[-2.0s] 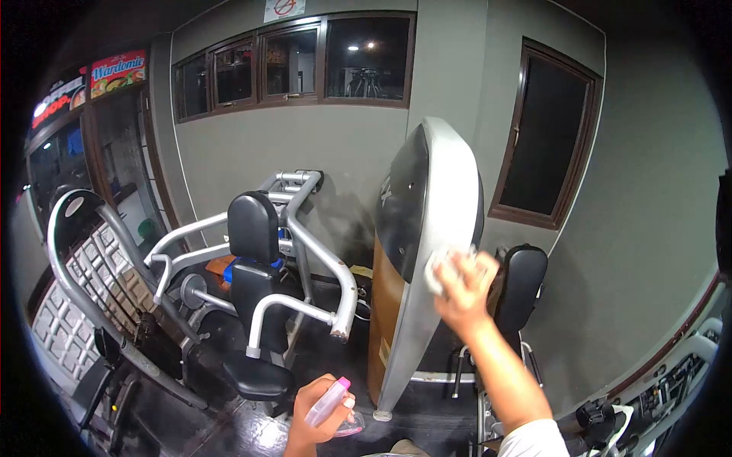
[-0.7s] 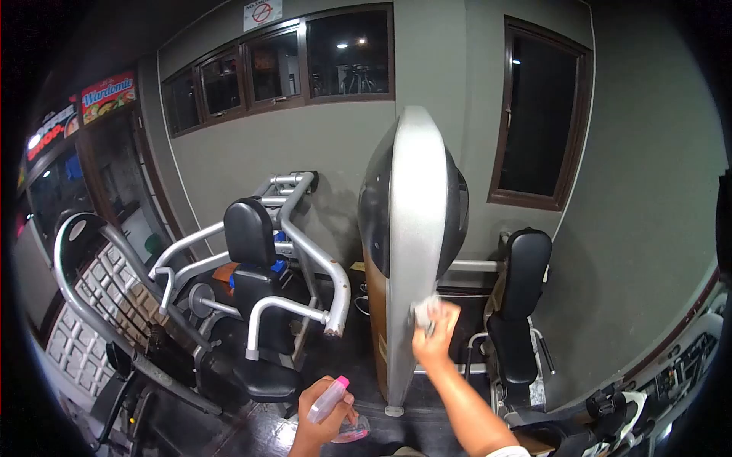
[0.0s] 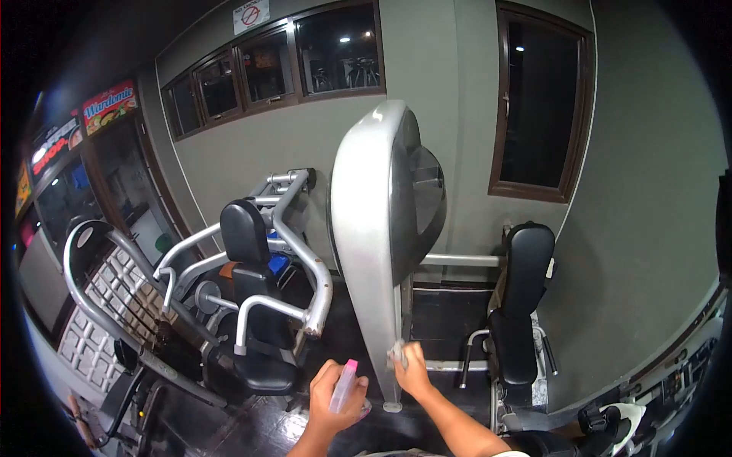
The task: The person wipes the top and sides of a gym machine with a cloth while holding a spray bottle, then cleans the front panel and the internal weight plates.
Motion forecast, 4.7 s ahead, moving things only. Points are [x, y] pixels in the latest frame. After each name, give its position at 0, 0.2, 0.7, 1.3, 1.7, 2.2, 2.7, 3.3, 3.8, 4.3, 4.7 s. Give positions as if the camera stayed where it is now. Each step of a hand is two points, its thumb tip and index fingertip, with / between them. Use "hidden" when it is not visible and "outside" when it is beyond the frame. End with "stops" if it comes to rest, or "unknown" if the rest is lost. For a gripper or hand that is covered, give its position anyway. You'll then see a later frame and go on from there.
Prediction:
clear spray bottle with pink nozzle: [345, 390] [370, 382] [366, 395] [356, 404] [356, 400] [350, 391] [359, 384] [362, 382] [363, 383] [353, 387] [354, 383]
off-white cleaning cloth: [396, 354] [420, 385] [395, 311] [403, 305] [400, 358] [403, 335] [404, 322] [404, 325] [402, 317] [397, 303] [406, 349]
left hand: [362, 381]/[352, 380] [386, 375]/[375, 378] [384, 387]/[375, 387] [370, 393]/[364, 393] [369, 388]/[365, 390] [362, 381]/[359, 382] [371, 374]/[368, 376] [375, 371]/[372, 374] [375, 374]/[373, 374] [366, 376]/[363, 378] [366, 371]/[363, 373]
right hand: [395, 358]/[397, 348] [419, 376]/[421, 374] [394, 322]/[400, 303] [400, 308]/[405, 297] [404, 357]/[402, 351] [400, 333]/[400, 329] [398, 323]/[403, 317] [395, 323]/[398, 316] [395, 312]/[396, 309] [399, 303]/[401, 292] [411, 350]/[407, 339]

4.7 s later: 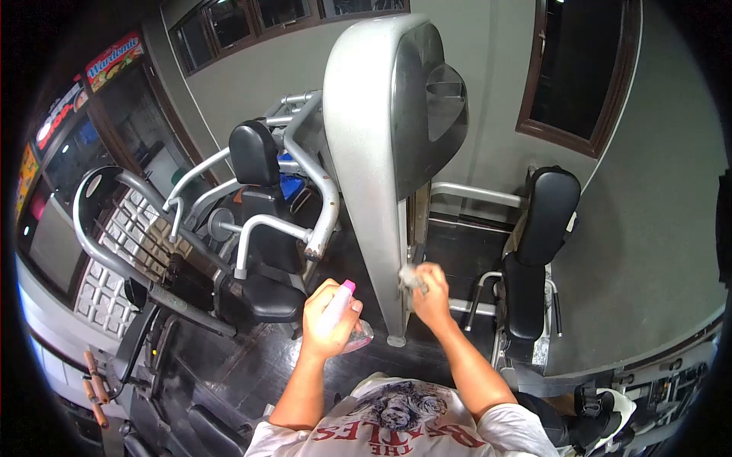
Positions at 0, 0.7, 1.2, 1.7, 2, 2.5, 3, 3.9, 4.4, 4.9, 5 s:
clear spray bottle with pink nozzle: [342, 314] [343, 315] [336, 320] [332, 328] [325, 332] [325, 341] [325, 346] [300, 345] [312, 338] [293, 357] [293, 356]
off-white cleaning cloth: [411, 280] [412, 266] [401, 262] [399, 217] [403, 259] [400, 250] [399, 223] [404, 244] [405, 296] [401, 306] [401, 308]
left hand: [357, 301]/[353, 303] [357, 302]/[355, 304] [348, 306]/[346, 308] [343, 313]/[341, 315] [337, 314]/[334, 316] [339, 325]/[337, 323] [335, 330]/[333, 329] [305, 328]/[305, 329] [320, 320]/[319, 321] [300, 341]/[298, 343] [301, 340]/[299, 342]
right hand: [416, 282]/[412, 269] [416, 278]/[415, 263] [398, 273]/[401, 259] [394, 228]/[401, 204] [400, 269]/[402, 251] [398, 258]/[399, 245] [397, 234]/[404, 207] [398, 255]/[403, 235] [401, 301]/[405, 288] [400, 306]/[401, 306] [401, 307]/[403, 306]

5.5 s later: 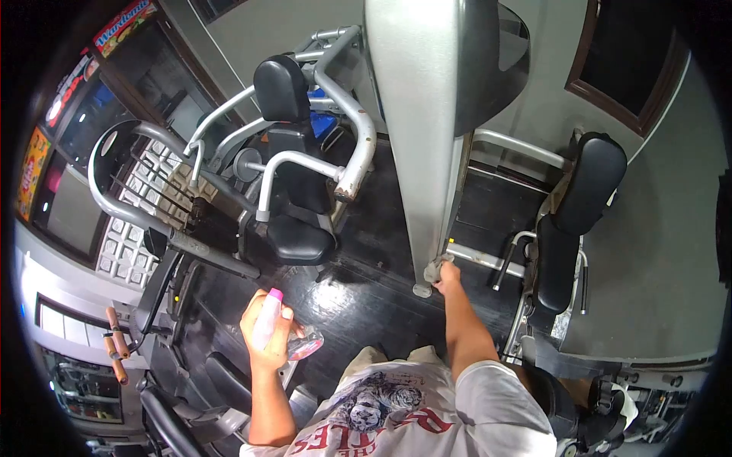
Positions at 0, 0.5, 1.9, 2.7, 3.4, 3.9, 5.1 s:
clear spray bottle with pink nozzle: [279, 327] [266, 288] [320, 279] [358, 284] [350, 291] [343, 299] [295, 316]
off-white cleaning cloth: [435, 268] [445, 253] [452, 217] [442, 249] [431, 272] [426, 283] [434, 239]
left hand: [288, 308]/[286, 313] [277, 271]/[275, 277] [336, 264]/[333, 268] [375, 276]/[370, 275] [363, 287]/[363, 281] [353, 295]/[354, 292] [309, 312]/[310, 311]
right hand: [442, 257]/[438, 257] [449, 235]/[441, 239] [448, 225]/[454, 208] [443, 252]/[447, 241] [438, 265]/[439, 268] [433, 273]/[433, 272] [449, 222]/[449, 225]

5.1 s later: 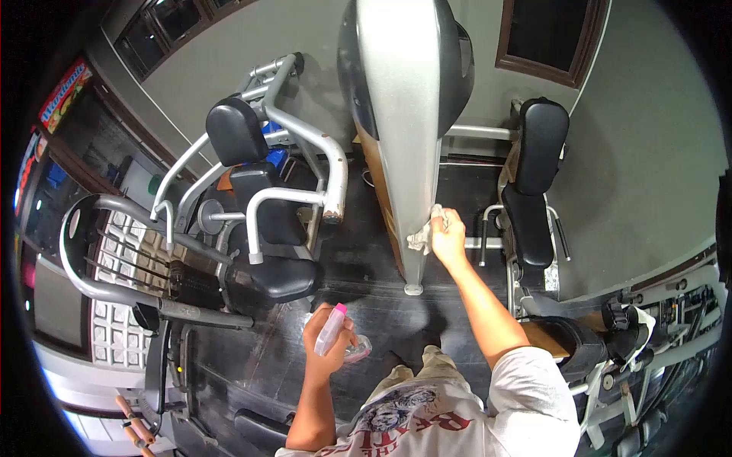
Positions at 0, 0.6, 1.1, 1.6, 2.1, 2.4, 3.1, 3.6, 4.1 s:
clear spray bottle with pink nozzle: [336, 335] [324, 347] [305, 352] [283, 357] [289, 340] [287, 333] [278, 325] [279, 329] [289, 326]
off-white cleaning cloth: [427, 231] [442, 157] [371, 42] [402, 251] outside [347, 76] [352, 178] [405, 195] [405, 224]
left hand: [348, 327]/[349, 324] [336, 336]/[335, 338] [313, 341]/[312, 340] [291, 346]/[290, 341] [300, 329]/[297, 318] [290, 320]/[293, 318] [283, 315]/[284, 312] [283, 319]/[283, 318] [295, 315]/[292, 317]
right hand: [436, 213]/[436, 216] [448, 150]/[448, 142] [382, 87]/[349, 64] [416, 262]/[403, 254] [342, 3]/outside [381, 100]/[347, 78] [374, 198]/[353, 181] [388, 229]/[393, 217] [393, 250]/[397, 241]

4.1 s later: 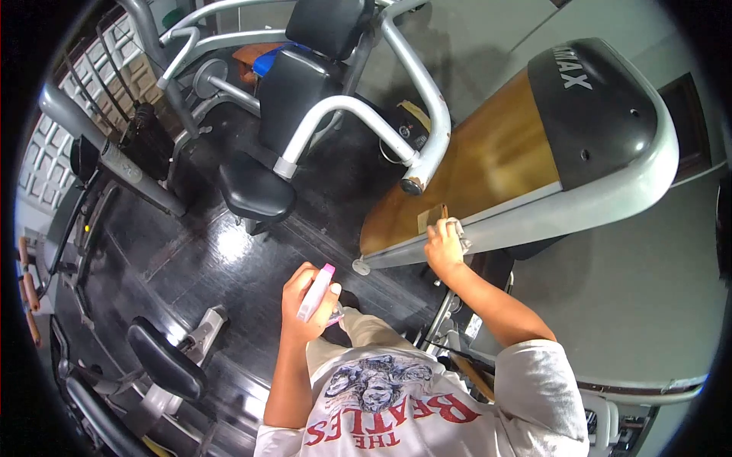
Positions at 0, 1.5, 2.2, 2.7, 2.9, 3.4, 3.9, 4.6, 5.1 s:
clear spray bottle with pink nozzle: [319, 295] [317, 328] [319, 324] [295, 322] [290, 316] [315, 305] [285, 324] [261, 352] [276, 337]
off-white cleaning cloth: [457, 234] [411, 235] [512, 188] [431, 234] [413, 241] [400, 242] [480, 205] [449, 241] [540, 211]
left hand: [336, 285]/[329, 285] [332, 318]/[325, 313] [342, 321]/[335, 311] [312, 316]/[303, 310] [303, 308]/[296, 303] [328, 298]/[322, 294] [299, 315]/[294, 315] [275, 341]/[270, 342] [291, 331]/[288, 329]
right hand: [432, 249]/[437, 243] [396, 254]/[399, 252] [501, 211]/[505, 204] [412, 253]/[414, 248] [396, 257]/[399, 254] [385, 259]/[388, 257] [461, 230]/[463, 222] [424, 261]/[428, 257] [529, 234]/[529, 217]

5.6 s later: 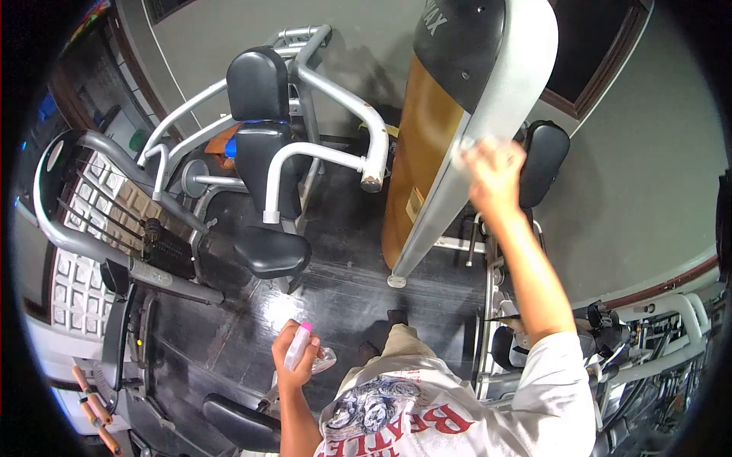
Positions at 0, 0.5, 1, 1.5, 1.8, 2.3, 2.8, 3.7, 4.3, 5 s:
clear spray bottle with pink nozzle: [303, 350] [308, 347] [305, 340] [304, 341] [319, 330] [297, 327] [276, 272] [298, 259] [281, 259] [334, 266]
off-white cleaning cloth: [467, 152] [434, 208] [481, 108] [443, 166] [460, 182] [414, 229] [428, 175] [409, 239] [447, 231] [420, 256]
left hand: [315, 337]/[313, 340] [320, 336]/[318, 337] [316, 327]/[315, 329] [315, 332]/[313, 330] [329, 320]/[327, 318] [306, 316]/[304, 319] [289, 269]/[287, 270] [309, 262]/[309, 260] [294, 260]/[293, 260] [341, 269]/[347, 267]
right hand: [479, 170]/[467, 153] [443, 215]/[435, 207] [490, 130]/[485, 107] [456, 181]/[452, 169] [439, 206]/[440, 190] [412, 252]/[414, 246] [428, 203]/[431, 192] [429, 241]/[423, 230] [466, 237]/[464, 227] [429, 250]/[431, 255]

